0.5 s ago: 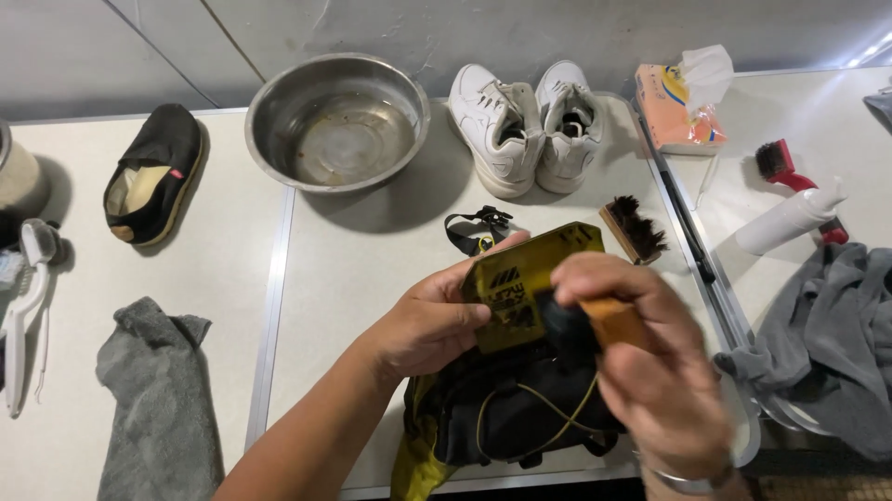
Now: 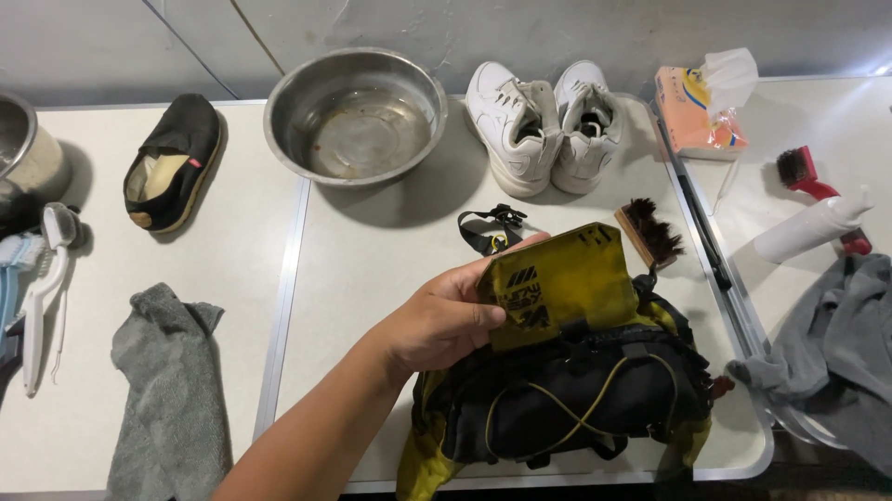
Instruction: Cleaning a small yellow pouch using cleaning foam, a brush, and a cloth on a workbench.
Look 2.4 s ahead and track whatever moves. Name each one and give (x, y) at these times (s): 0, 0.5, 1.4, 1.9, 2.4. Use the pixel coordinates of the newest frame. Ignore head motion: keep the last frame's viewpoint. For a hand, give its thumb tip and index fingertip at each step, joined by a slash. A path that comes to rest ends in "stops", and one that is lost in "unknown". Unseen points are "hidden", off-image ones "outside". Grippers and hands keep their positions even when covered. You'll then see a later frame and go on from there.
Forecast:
yellow and black pouch: (562, 356) (562, 352) (533, 378) (550, 358) (555, 355)
wooden brush with black bristles: hidden hidden (527, 274) (487, 307) (482, 302)
left hand: (503, 316)/(542, 243) (509, 322)/(542, 239) (510, 329)/(539, 283) (485, 341)/(527, 273) (499, 337)/(535, 248)

